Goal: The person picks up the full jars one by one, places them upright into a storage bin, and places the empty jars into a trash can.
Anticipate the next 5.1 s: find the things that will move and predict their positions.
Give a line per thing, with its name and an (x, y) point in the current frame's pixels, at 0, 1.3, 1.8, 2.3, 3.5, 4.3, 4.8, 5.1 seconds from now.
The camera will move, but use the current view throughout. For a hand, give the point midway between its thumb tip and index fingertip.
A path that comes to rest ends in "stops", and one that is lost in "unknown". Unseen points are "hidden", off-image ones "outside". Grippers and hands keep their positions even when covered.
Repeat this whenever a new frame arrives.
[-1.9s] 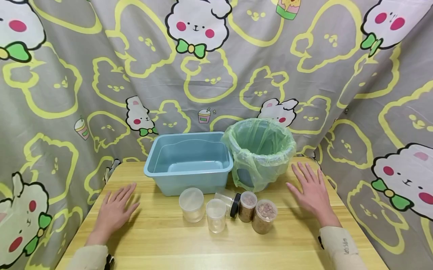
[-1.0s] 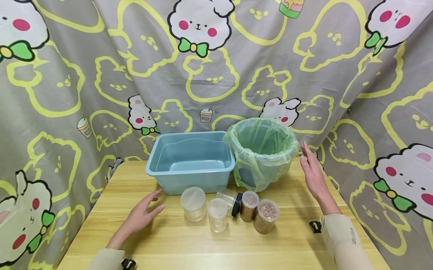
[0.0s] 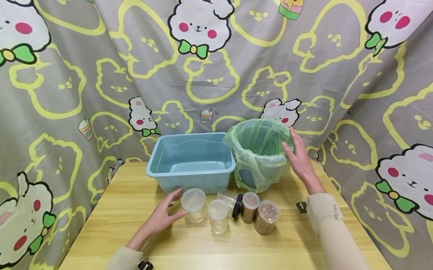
wide empty clear jar with translucent lid: (194, 205) (195, 205) (197, 205) (196, 205) (199, 169) (227, 137) (242, 127) (245, 127)
left hand: (183, 202) (193, 204) (196, 203) (195, 203) (197, 168) (225, 135) (241, 126) (245, 125)
right hand: (289, 135) (287, 142) (286, 144) unknown

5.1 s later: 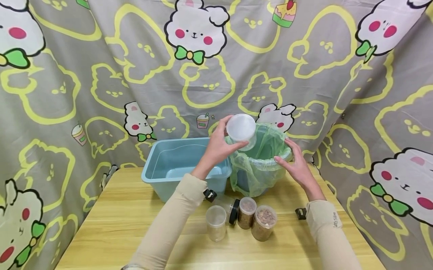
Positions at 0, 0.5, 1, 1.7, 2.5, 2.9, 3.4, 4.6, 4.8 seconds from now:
wide empty clear jar with translucent lid: (242, 131) (245, 138) (245, 141) hidden hidden hidden hidden hidden hidden
left hand: (242, 129) (244, 135) (246, 139) unknown

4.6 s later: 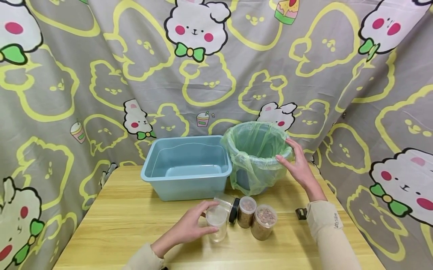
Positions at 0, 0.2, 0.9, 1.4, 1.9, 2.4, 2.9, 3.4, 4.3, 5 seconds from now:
narrow empty clear jar with translucent lid: (216, 223) (216, 222) (213, 208) (210, 192) (210, 173) (212, 158) (220, 144) (234, 137) (243, 141) (243, 148)
left hand: (219, 217) (219, 216) (215, 204) (211, 187) (210, 170) (210, 155) (217, 141) (230, 137) (243, 137) (244, 139)

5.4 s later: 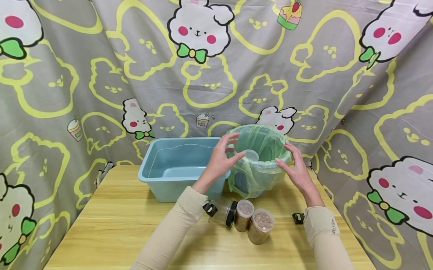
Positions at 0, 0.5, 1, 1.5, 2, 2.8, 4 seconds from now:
left hand: (244, 143) (241, 154) (240, 179) (237, 196) (231, 209) (227, 215) (224, 216)

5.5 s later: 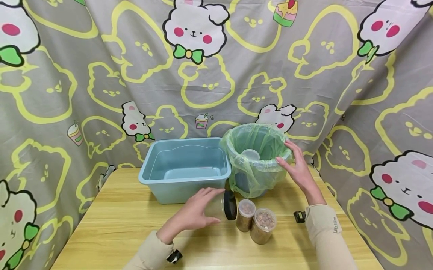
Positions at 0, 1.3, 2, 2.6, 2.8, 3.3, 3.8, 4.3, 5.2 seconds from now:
empty clear jar with black lid: (221, 205) (223, 192) (225, 172) (229, 159) (232, 155) (239, 143) (240, 136) (242, 136) (259, 147)
left hand: (222, 207) (225, 193) (226, 173) (231, 160) (233, 155) (239, 143) (240, 135) (242, 134) (239, 139)

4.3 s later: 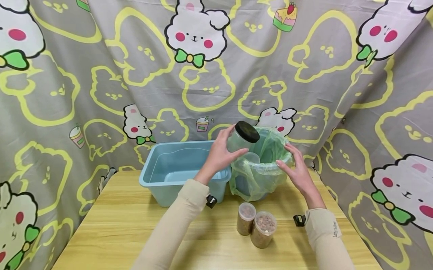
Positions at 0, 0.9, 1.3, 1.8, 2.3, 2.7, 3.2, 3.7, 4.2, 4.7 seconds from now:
empty clear jar with black lid: (242, 139) (260, 150) stops
left hand: (242, 136) (239, 142) (239, 144) (237, 152) (227, 166) (204, 160) (161, 154) (155, 162) stops

